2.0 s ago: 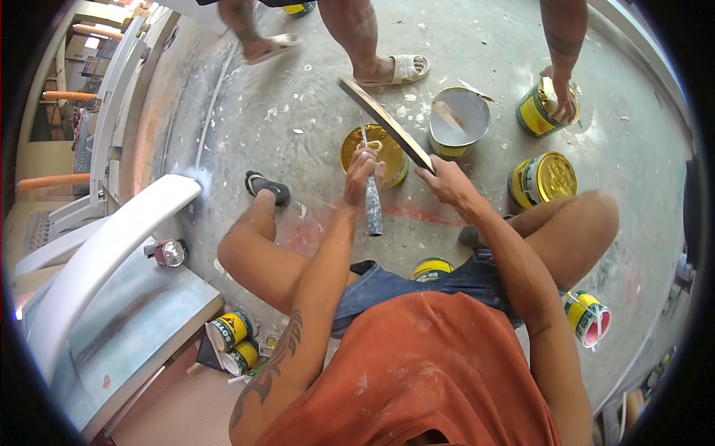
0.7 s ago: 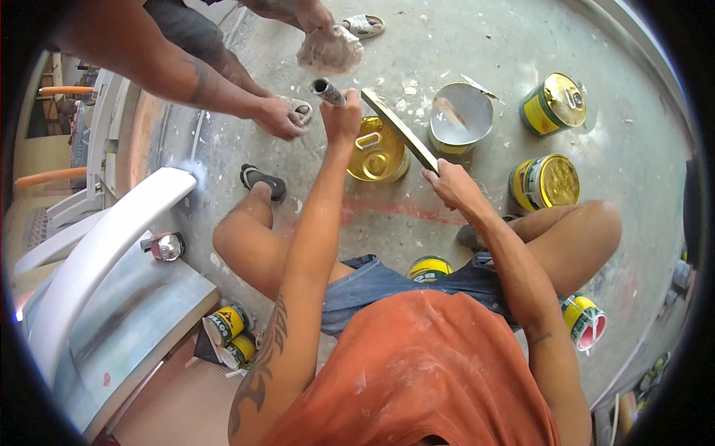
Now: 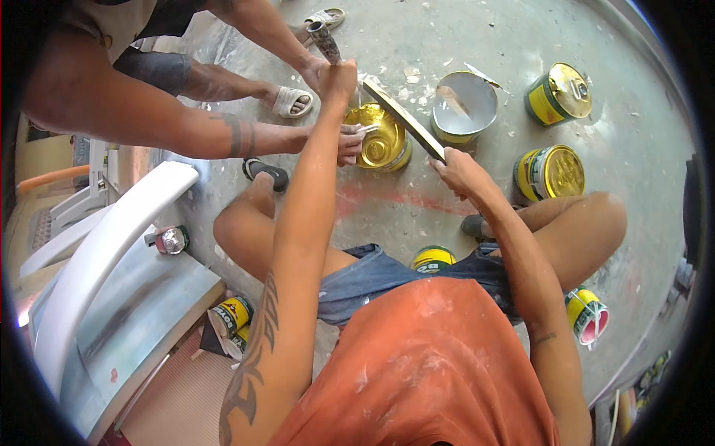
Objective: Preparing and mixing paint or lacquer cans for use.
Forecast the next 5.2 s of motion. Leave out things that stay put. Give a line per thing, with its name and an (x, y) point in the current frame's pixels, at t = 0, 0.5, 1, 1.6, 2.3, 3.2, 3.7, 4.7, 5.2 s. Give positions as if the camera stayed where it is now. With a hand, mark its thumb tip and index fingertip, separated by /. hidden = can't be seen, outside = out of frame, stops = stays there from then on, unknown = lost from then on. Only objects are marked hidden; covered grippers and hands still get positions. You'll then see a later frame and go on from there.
long dark-edged wooden strip: (422, 136) (442, 146) (429, 136) (441, 133) (440, 134) (443, 137) (440, 139) (433, 143) (424, 142)
bare paint roller frame: (337, 65) (363, 83) (330, 108) (394, 225) (394, 218) (391, 218) (390, 215) (332, 181) (324, 201)
left hand: (345, 68)/(348, 73) (379, 77)/(382, 88) (341, 93)/(346, 99) (406, 237)/(400, 229) (398, 226)/(389, 220) (396, 225)/(385, 219) (396, 224)/(385, 217) (335, 195)/(343, 175) (332, 198)/(326, 192)
right hand: (434, 162)/(447, 167) (449, 172)/(460, 181) (434, 158)/(445, 168) (442, 151)/(452, 163) (437, 146)/(446, 160) (437, 147)/(445, 159) (434, 149)/(444, 161) (429, 153)/(439, 164) (420, 153)/(434, 164)

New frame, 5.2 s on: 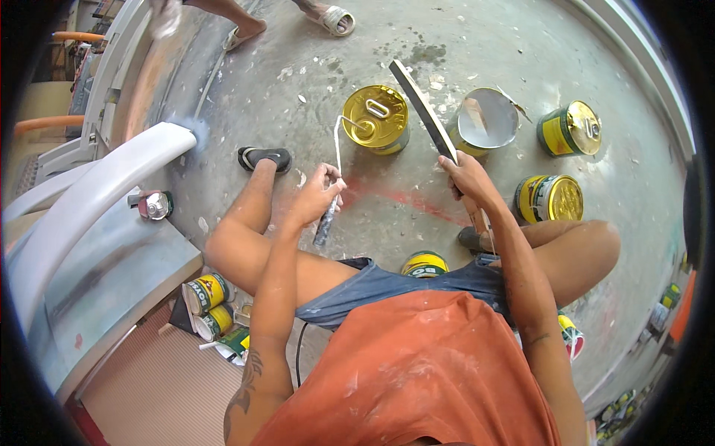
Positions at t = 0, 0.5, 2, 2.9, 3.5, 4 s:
long dark-edged wooden strip: (446, 148) (428, 136) (404, 151) (401, 142) (412, 140) (421, 137)
bare paint roller frame: (335, 187) (326, 190) (328, 191) (348, 192) (378, 183) (388, 181)
left hand: (344, 185)/(338, 179) (332, 196)/(328, 176) (332, 199)/(327, 179) (353, 182)/(352, 199) (368, 175)/(385, 190) (375, 171)/(397, 187)
right hand: (441, 158)/(450, 171) (429, 158)/(440, 167) (416, 179)/(430, 178) (411, 172)/(425, 172) (422, 171)/(431, 175) (427, 166)/(436, 171)

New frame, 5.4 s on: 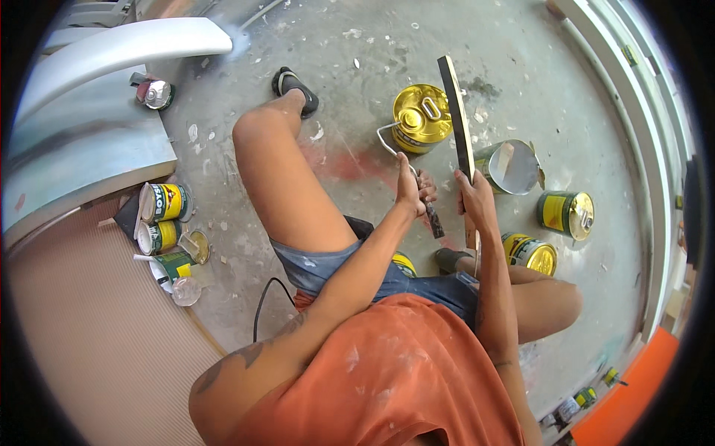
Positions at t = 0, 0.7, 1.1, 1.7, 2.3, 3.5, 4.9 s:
long dark-edged wooden strip: (464, 148) (466, 151) (463, 146) (467, 143) (486, 151) (422, 115) (192, 206)
bare paint roller frame: (414, 177) (397, 173) (390, 172) (381, 168) (408, 175) (432, 183) (181, 219)
left hand: (395, 152)/(414, 181) (399, 159)/(400, 182) (393, 159)/(399, 182) (386, 158)/(384, 180) (401, 156)/(412, 184) (465, 141)/(451, 125) (312, 96)/(315, 71)
right hand: (458, 171)/(462, 183) (459, 175)/(463, 186) (454, 171)/(459, 182) (453, 169)/(458, 180) (471, 175)/(474, 188) (434, 189)/(450, 140) (440, 183)/(436, 176)

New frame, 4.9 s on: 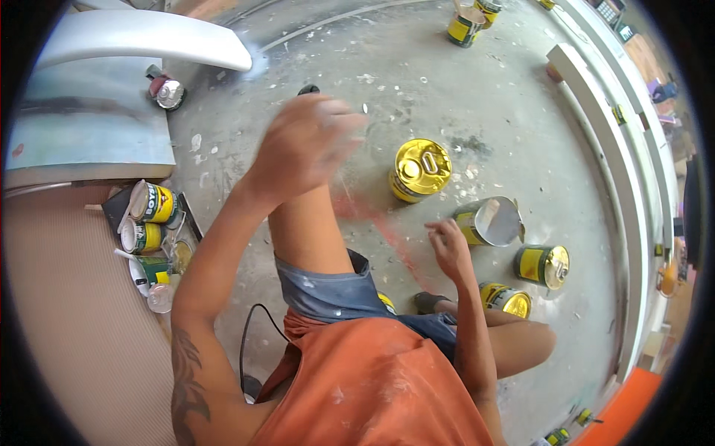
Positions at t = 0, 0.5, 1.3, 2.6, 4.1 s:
gold-topped Boysen lacquer thinner can: (420, 171) (417, 188) (432, 184) (429, 177) (490, 295)
left hand: (342, 137)/(349, 116) (449, 159)/(445, 151) (437, 144)/(433, 137) (393, 161)/(396, 163) (492, 202)/(494, 200)
right hand: (433, 230)/(430, 224) (427, 157)/(428, 151) (425, 193)/(439, 179) (422, 173)/(435, 177) (496, 307)/(498, 312)

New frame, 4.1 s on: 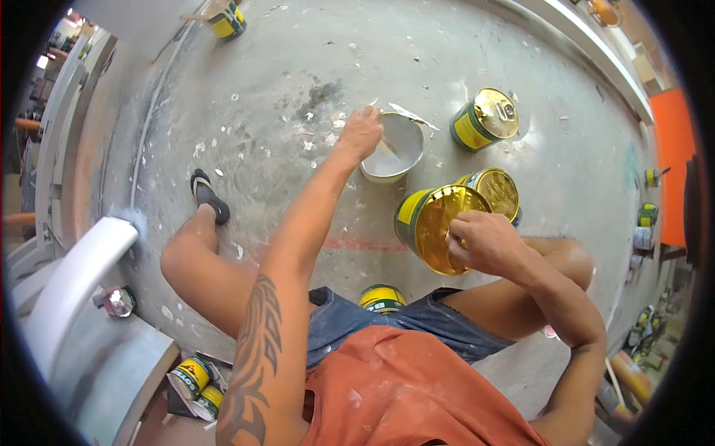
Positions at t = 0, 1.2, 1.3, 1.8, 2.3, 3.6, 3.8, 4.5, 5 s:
gold-topped Boysen lacquer thinner can: (442, 227) (456, 249) (456, 249) (454, 247) (452, 250) (446, 240) (431, 227) (417, 214) (419, 217)
flat wooden stirring stick: (382, 142) (373, 124) (373, 123) (376, 122) (379, 122) (389, 125) stops
left hand: (374, 133)/(375, 129) (326, 112)/(333, 116) (328, 111)/(335, 115) (332, 104)/(338, 109) (335, 102)/(343, 107) (371, 205)/(376, 207) (386, 221)/(389, 215) (384, 225)/(394, 229) (382, 227)/(399, 233)
right hand: (453, 241)/(462, 241) (454, 266)/(461, 265) (453, 266)/(460, 266) (451, 267)/(458, 265) (449, 270)/(455, 266) (443, 252)/(452, 252) (434, 232)/(445, 235) (410, 186)/(419, 188) (411, 184)/(421, 185)

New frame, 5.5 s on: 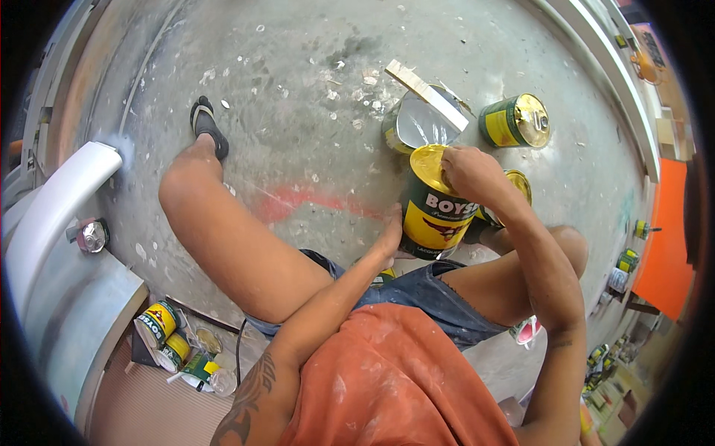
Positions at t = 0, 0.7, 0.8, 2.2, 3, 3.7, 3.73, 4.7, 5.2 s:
left hand: (396, 201)/(409, 211) (399, 204)/(413, 213) (400, 204)/(416, 215) (409, 207)/(430, 217) stops
right hand: (449, 166)/(454, 167) (449, 160)/(453, 163) (451, 160)/(454, 162) (451, 152)/(454, 154) (447, 148)/(452, 153) (448, 145)/(453, 152) (448, 144)/(453, 151) (444, 138)/(450, 146) (442, 136)/(447, 143)

